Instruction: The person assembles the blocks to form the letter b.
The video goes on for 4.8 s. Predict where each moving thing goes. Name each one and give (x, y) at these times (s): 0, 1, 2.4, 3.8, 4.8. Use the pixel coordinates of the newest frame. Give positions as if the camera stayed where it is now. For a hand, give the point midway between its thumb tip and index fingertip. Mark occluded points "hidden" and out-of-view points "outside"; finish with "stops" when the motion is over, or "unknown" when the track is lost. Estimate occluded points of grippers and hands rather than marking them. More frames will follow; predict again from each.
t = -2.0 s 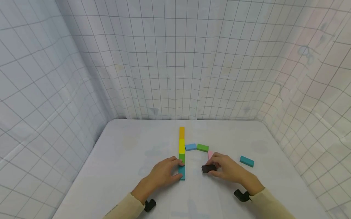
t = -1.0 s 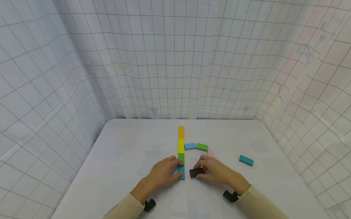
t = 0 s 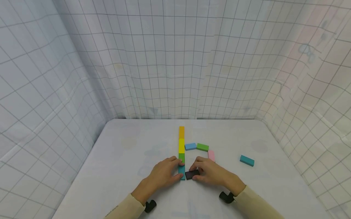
right hand: (185, 176) (185, 174) (211, 163) (237, 159) (236, 160)

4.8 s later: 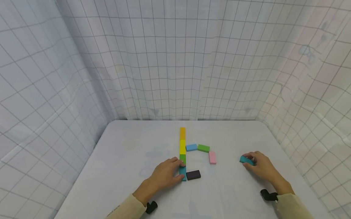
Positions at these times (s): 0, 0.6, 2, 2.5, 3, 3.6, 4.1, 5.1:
teal block: (247, 161) (244, 161) (237, 160) (235, 160) (231, 158) (223, 157) (218, 158) (211, 164)
right hand: (237, 161) (234, 161) (227, 161) (225, 160) (222, 158) (215, 157) (210, 159) (203, 166)

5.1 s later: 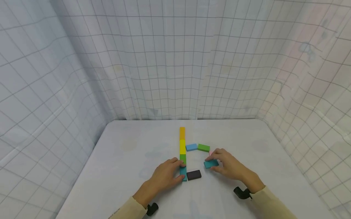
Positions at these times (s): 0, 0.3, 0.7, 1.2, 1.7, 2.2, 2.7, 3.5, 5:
teal block: (211, 164) (209, 166) (208, 168) stops
right hand: (203, 166) (201, 168) (199, 170) (199, 170) (199, 170) (199, 171) (198, 171) (205, 159) (204, 157)

